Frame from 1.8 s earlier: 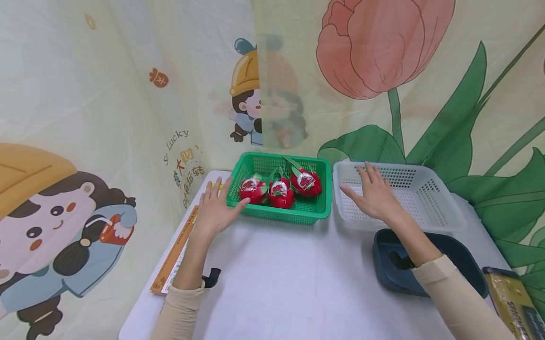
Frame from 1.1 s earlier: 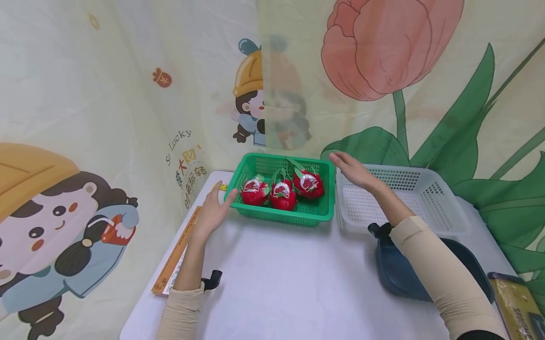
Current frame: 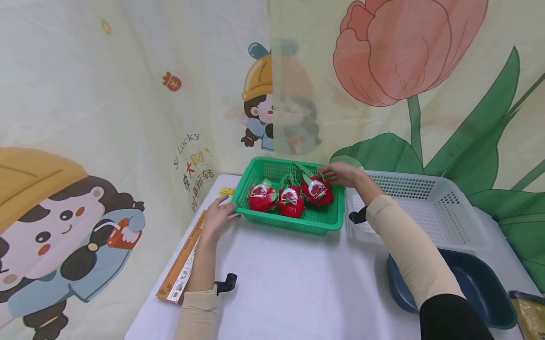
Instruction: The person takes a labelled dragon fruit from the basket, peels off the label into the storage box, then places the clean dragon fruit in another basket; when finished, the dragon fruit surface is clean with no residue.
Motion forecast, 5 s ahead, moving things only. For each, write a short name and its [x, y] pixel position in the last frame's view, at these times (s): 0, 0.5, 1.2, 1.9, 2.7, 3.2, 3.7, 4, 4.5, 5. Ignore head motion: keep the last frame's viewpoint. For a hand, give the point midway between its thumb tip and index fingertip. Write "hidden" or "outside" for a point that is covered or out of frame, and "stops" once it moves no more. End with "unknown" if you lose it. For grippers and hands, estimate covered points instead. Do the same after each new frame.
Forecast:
red dragon fruit: [318, 192] [318, 193] [320, 187] [320, 185] [329, 188] [337, 205] [343, 231] [338, 249] [328, 280] [324, 280]
red and white fruit label: [318, 189] [318, 190] [323, 181] [325, 179] [336, 182] [346, 201] [351, 231] [347, 250] [336, 280] [330, 279]
right hand: [317, 171] [318, 178] [324, 172] [329, 169] [344, 173] [354, 191] [361, 216] [356, 233] [343, 262] [339, 264]

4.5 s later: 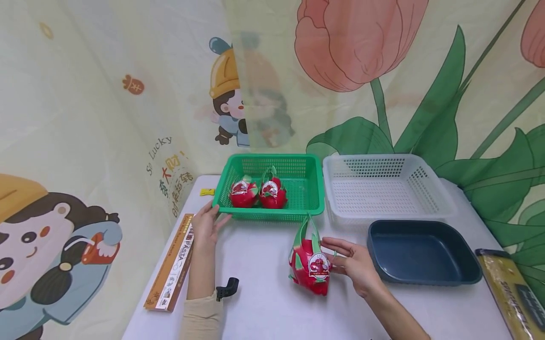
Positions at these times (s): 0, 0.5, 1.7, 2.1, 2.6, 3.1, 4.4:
red and white fruit label: [318, 265] [314, 266] [311, 256] [311, 256] [310, 256] [310, 256] [331, 242]
left hand: [213, 202] [218, 205] [295, 231] stops
right hand: [325, 248] [322, 249] [322, 239] [317, 243] [316, 243] [315, 246] [335, 234]

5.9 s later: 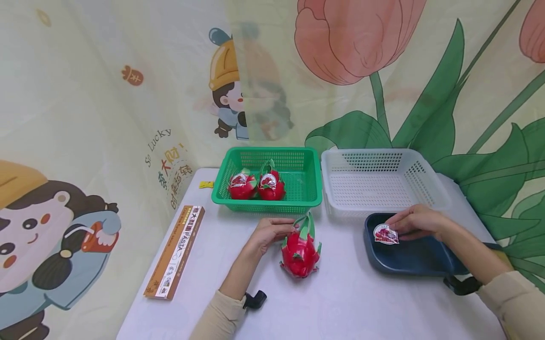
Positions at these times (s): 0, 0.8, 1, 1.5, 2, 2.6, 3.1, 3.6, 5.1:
red dragon fruit: [300, 253] [300, 254] [300, 254] [300, 253] [300, 253] [299, 253] [299, 254] [300, 256] [358, 215]
left hand: [293, 224] [293, 225] [292, 225] [292, 225] [292, 225] [292, 225] [293, 225] [295, 226] [319, 210]
right hand: [388, 228] [389, 234] [389, 234] [391, 230] [368, 221] [324, 230] [310, 237] [310, 234] [367, 190]

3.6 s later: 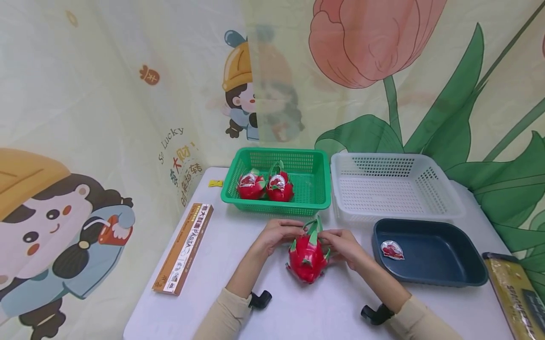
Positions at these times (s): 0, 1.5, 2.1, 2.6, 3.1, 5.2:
red dragon fruit: [307, 258] [367, 218] [374, 196] [394, 185] [404, 189] [413, 195]
left hand: [302, 228] [328, 212] [343, 208] stops
right hand: [317, 236] [377, 195] [385, 175] [401, 165] [413, 169] unknown

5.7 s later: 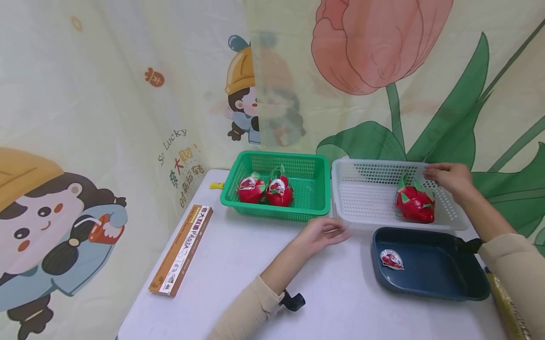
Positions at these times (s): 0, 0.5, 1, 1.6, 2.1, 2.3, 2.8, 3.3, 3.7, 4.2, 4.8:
red dragon fruit: [279, 192] [279, 192] [279, 192] [279, 192] [279, 192] [279, 192] [278, 192] [279, 192] [280, 189] [289, 184] [304, 181]
left hand: [338, 222] [308, 214] [260, 194] [220, 193] [216, 198] stops
right hand: [428, 168] [396, 166] [344, 169] [308, 170] [291, 173] [287, 173] [282, 175] [285, 176] [289, 173] [300, 165] [315, 159]

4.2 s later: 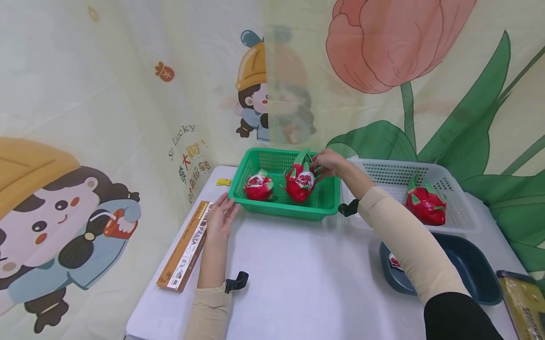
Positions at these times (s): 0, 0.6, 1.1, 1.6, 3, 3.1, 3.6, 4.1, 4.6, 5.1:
red dragon fruit: [299, 182] [315, 180] [328, 201] [331, 232] [317, 265] [318, 263] stops
left hand: [228, 196] [228, 196] [228, 196] [228, 196] [229, 195] [229, 195] [229, 195] [244, 203] [274, 217] [302, 224]
right hand: [309, 163] [326, 158] [339, 175] [341, 203] [325, 238] [324, 237] [323, 234] [325, 235] [337, 224] [340, 242]

